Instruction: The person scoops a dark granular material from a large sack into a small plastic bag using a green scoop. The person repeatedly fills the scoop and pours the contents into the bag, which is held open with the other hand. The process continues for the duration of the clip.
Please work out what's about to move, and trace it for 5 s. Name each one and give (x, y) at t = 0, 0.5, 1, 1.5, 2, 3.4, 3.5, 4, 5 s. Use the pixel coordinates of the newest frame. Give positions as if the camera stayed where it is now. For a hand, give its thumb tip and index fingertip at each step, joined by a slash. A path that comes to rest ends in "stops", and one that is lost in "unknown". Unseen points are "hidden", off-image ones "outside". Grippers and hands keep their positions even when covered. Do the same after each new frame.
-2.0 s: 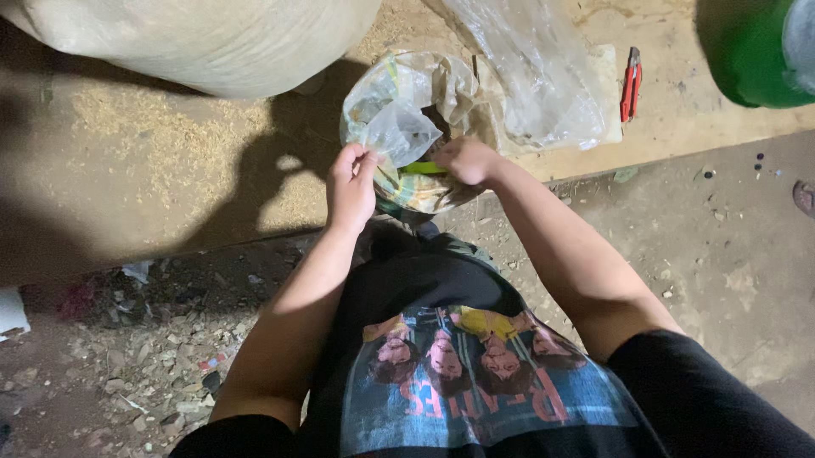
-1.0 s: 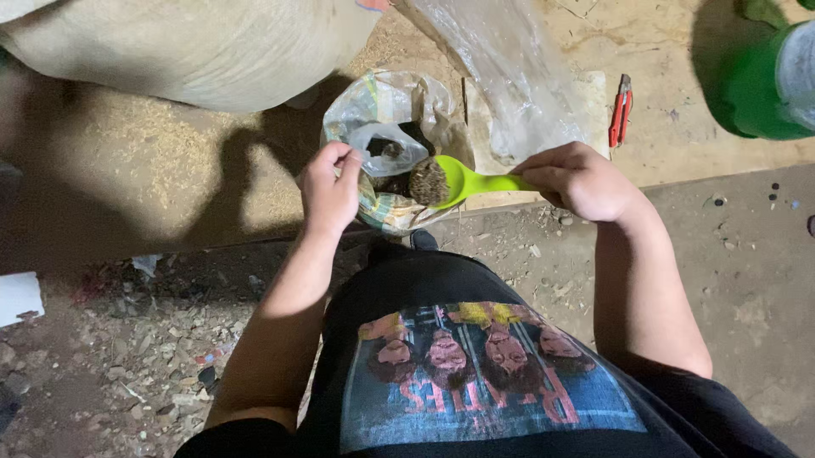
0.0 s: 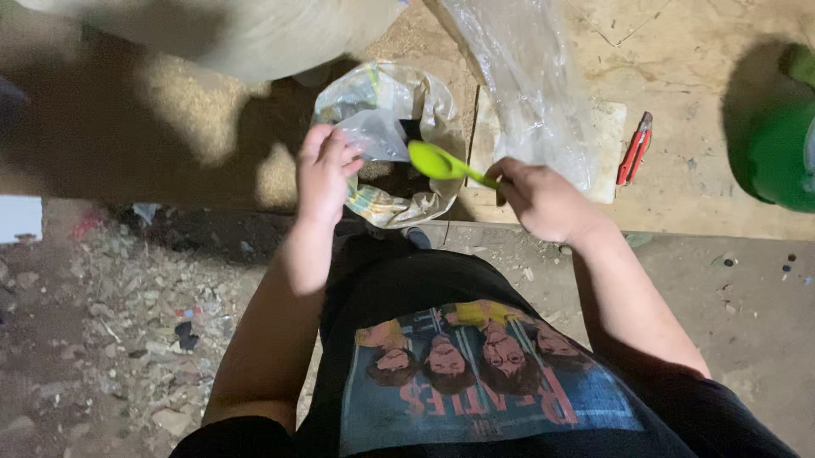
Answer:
green plastic scoop: (453, 168) (399, 162) (371, 165) hidden hidden (444, 201) (439, 198) (419, 167) (424, 196)
small clear plastic bag: (372, 135) (400, 99) (345, 114) (345, 114) (345, 114) (400, 168) (402, 171) (399, 172) (374, 123)
left hand: (336, 134)/(343, 130) (393, 115)/(390, 111) (356, 180)/(304, 141) (344, 188)/(294, 145) (354, 182)/(296, 142) (373, 166)/(369, 168) (376, 168)/(372, 170) (370, 149)/(368, 149) (367, 168)/(384, 104)
right hand: (499, 189)/(490, 183) (421, 185)/(415, 168) (387, 176)/(388, 170) (402, 154)/(401, 147) (382, 187)/(381, 185) (486, 194)/(482, 198) (481, 191)/(477, 195) (443, 184)/(458, 186) (457, 215)/(463, 211)

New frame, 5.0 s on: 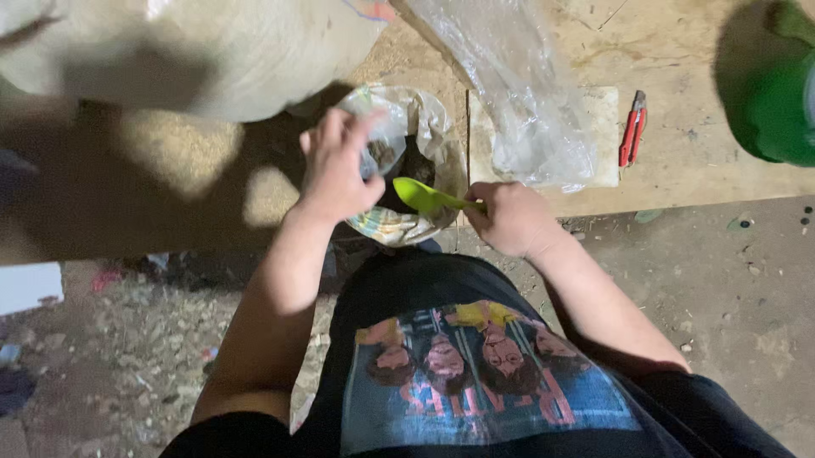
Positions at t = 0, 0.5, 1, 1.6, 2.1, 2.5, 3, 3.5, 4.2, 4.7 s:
green plastic scoop: (433, 198) (432, 198) (397, 179) (404, 184) (410, 189) (443, 206) (438, 173) (427, 148) (390, 189) (408, 191)
small clear plastic bag: (382, 140) (392, 143) (393, 146) (376, 148) (375, 143) (385, 144) (396, 162) (394, 145) stops
left hand: (374, 179)/(382, 114) (384, 136)/(379, 135) (377, 144)/(378, 140) (358, 148)/(356, 143) (355, 145)/(354, 122) (366, 156)/(371, 121) (378, 175)/(391, 131) (380, 155)/(376, 108) (356, 193)/(306, 150) (364, 199)/(325, 155)
right hand: (468, 212)/(473, 207) (454, 215)/(462, 209) (420, 183)/(425, 181) (391, 185)/(394, 175) (436, 192)/(433, 198) (485, 217)/(480, 220) (470, 179)/(480, 184) (455, 174)/(469, 178) (411, 215)/(417, 192) (399, 190)/(398, 189)

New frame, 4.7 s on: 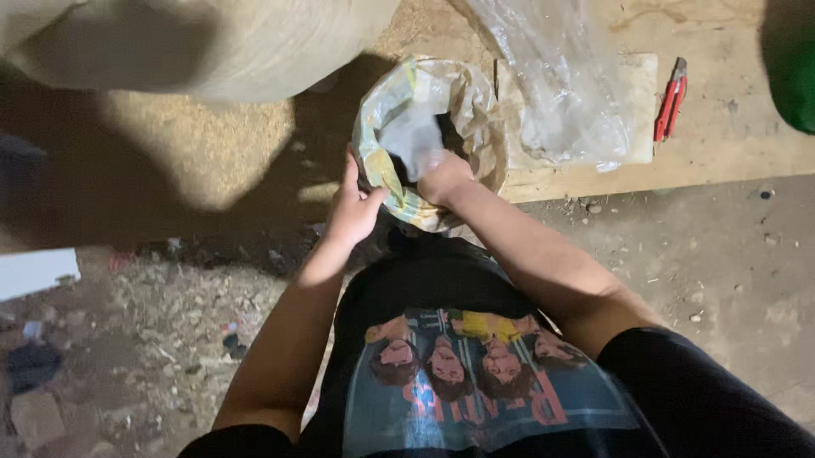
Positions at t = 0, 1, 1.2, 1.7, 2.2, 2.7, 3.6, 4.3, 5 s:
green plastic scoop: (433, 181) (478, 188) (475, 178) (451, 166) (446, 155) (470, 135) (404, 167) (461, 198) (427, 134)
small clear plastic bag: (413, 137) (401, 142) (402, 143) (405, 152) (418, 148) (407, 132) (402, 125) (399, 148) (401, 131)
left hand: (387, 189)/(347, 142) (396, 160)/(390, 164) (398, 160)/(395, 165) (400, 163)/(397, 166) (413, 154)/(408, 173) (374, 111)/(377, 120) (364, 116)/(366, 119) (355, 119)/(357, 129) (382, 119)/(380, 135)
right hand: (422, 178)/(421, 177) (518, 186)/(517, 190) (521, 180)/(517, 185) (487, 168)/(490, 166) (466, 161)/(480, 160) (517, 170)/(526, 161) (419, 172)/(417, 170) (501, 193)/(502, 194) (455, 137)/(475, 137)

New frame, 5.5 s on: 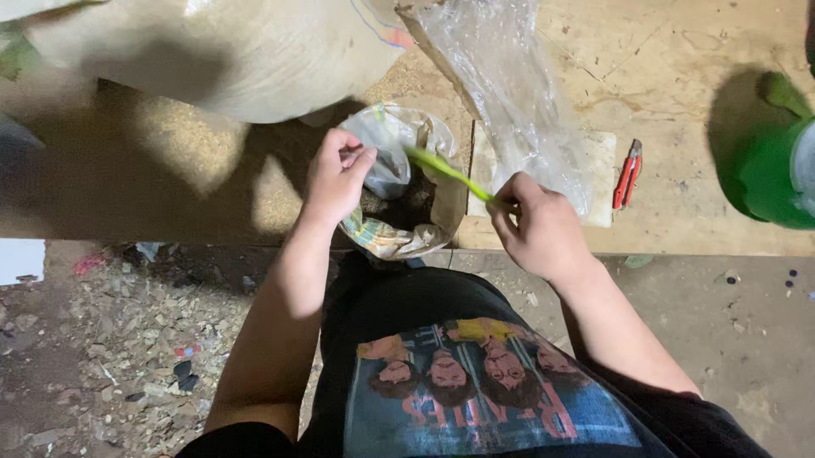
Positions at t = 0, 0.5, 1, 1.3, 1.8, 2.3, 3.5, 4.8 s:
green plastic scoop: (447, 169) (398, 207) (384, 210) (401, 210) (453, 221) (421, 180) (417, 171) (425, 173)
small clear plastic bag: (382, 160) (379, 170) (379, 170) (379, 170) (379, 170) (370, 172) (368, 189) (379, 189)
left hand: (373, 154)/(356, 147) (344, 192)/(305, 162) (364, 221)/(326, 178) (360, 216)/(325, 176) (359, 193)/(348, 192) (364, 181)/(361, 181) (362, 213)/(359, 216) (375, 208)/(358, 187)
right hand: (492, 210)/(505, 202) (421, 227)/(426, 209) (400, 215)/(399, 214) (418, 207)/(419, 210) (496, 224)/(490, 225) (455, 194)/(454, 186) (431, 210)/(439, 188) (452, 199)/(445, 194)

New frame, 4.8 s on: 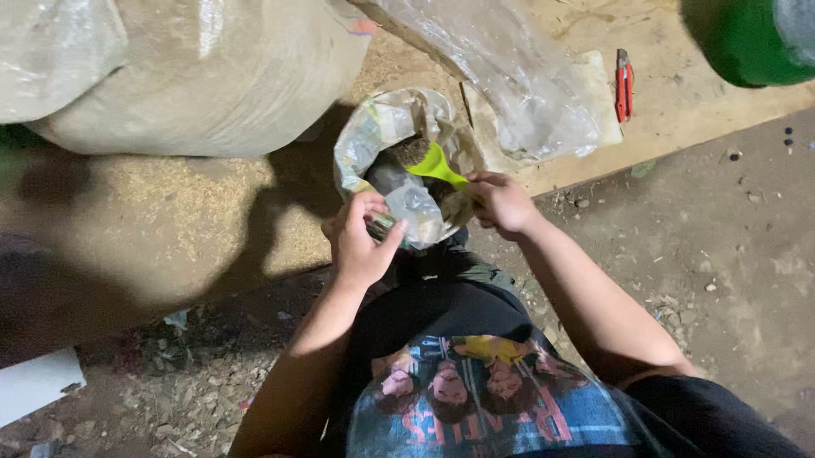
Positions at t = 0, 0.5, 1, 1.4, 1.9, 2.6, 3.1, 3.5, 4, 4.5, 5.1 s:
green plastic scoop: (439, 167) (456, 225) (450, 219) (445, 223) (441, 220) (423, 196) (408, 201) (394, 203) (380, 205) (428, 210) (451, 215)
small clear plastic bag: (407, 204) (396, 197) (401, 202) (405, 208) (405, 208) (383, 193) (404, 157) (389, 173) (386, 172) (383, 184) (401, 187)
left hand: (404, 220)/(382, 203) (389, 191)/(385, 196) (398, 191)/(388, 203) (391, 200)/(387, 191) (391, 193)/(389, 193) (357, 177)/(354, 176) (368, 139)/(364, 139) (352, 173)/(348, 170) (350, 175)/(348, 173) (355, 185)/(336, 179) (385, 201)/(380, 195)
right hand: (474, 186)/(465, 182) (504, 242)/(488, 236) (487, 241)/(477, 225) (486, 245)/(474, 227) (472, 239)/(466, 222) (471, 227)/(452, 207) (442, 218)/(436, 208) (414, 196)/(412, 191) (390, 198)/(397, 204) (471, 209)/(453, 205) (500, 204)/(486, 202)

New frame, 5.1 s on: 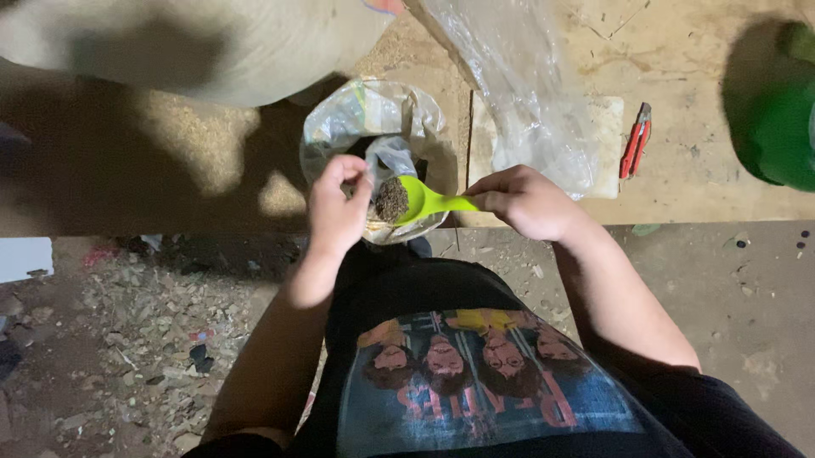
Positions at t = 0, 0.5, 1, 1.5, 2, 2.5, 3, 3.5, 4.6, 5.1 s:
green plastic scoop: (430, 202) (417, 153) (415, 193) (401, 192) (391, 192) (442, 211) (433, 201) (414, 163) (370, 192) (384, 196)
small clear plastic bag: (388, 163) (395, 165) (396, 135) (370, 161) (370, 161) (375, 165) (375, 176) (385, 165) (375, 151) (379, 160)
left hand: (370, 174)/(367, 167) (377, 174)/(373, 168) (374, 139)/(370, 134) (346, 186)/(304, 154) (339, 197)/(302, 159) (354, 182)/(341, 178) (364, 185)/(363, 188) (370, 183)/(369, 187) (354, 172)/(345, 160) (348, 157)/(342, 155)
right hand: (480, 202)/(468, 197) (466, 188)/(454, 168) (466, 217)/(454, 205) (383, 178)/(388, 168) (404, 188)/(399, 189) (484, 213)/(471, 216) (485, 200)/(477, 205) (450, 196)/(457, 182) (379, 190)/(361, 173) (411, 196)/(403, 200)

